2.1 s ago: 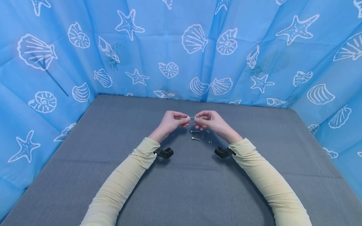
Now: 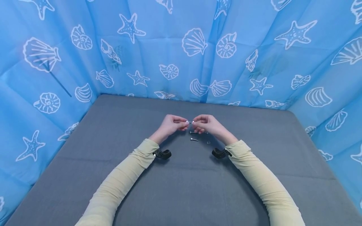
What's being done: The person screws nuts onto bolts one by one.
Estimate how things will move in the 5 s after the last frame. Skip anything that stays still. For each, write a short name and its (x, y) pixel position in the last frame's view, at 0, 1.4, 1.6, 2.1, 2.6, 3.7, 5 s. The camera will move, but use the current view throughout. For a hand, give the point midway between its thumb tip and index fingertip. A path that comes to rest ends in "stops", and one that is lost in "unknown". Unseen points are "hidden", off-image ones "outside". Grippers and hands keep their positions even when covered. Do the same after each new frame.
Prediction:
large silver bolt: (191, 122) (195, 120) (194, 119) (194, 119) (193, 118) stops

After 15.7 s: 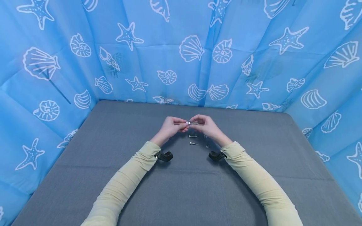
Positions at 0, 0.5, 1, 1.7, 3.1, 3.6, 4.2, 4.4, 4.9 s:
left hand: (192, 124) (192, 124) (192, 124) (192, 124) (192, 126) (192, 127) (191, 128) (190, 131) (193, 135)
right hand: (193, 124) (193, 123) (193, 123) (193, 123) (201, 127) (201, 128) (203, 128) (207, 128) (210, 134)

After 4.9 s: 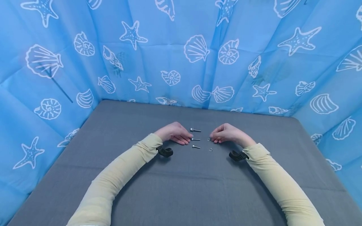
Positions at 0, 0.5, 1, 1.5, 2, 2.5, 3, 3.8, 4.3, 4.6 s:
slim silver bolt: (196, 139) (196, 139) (195, 138) (194, 137) (198, 124) stops
medium silver hex nut: (209, 139) (209, 140) (209, 140) (208, 135) (208, 125) (205, 125) (204, 127) stops
left hand: (196, 138) (196, 140) (196, 140) (195, 137) (198, 125) stops
right hand: (214, 137) (212, 140) (213, 139) (212, 133) (212, 126) (209, 126) stops

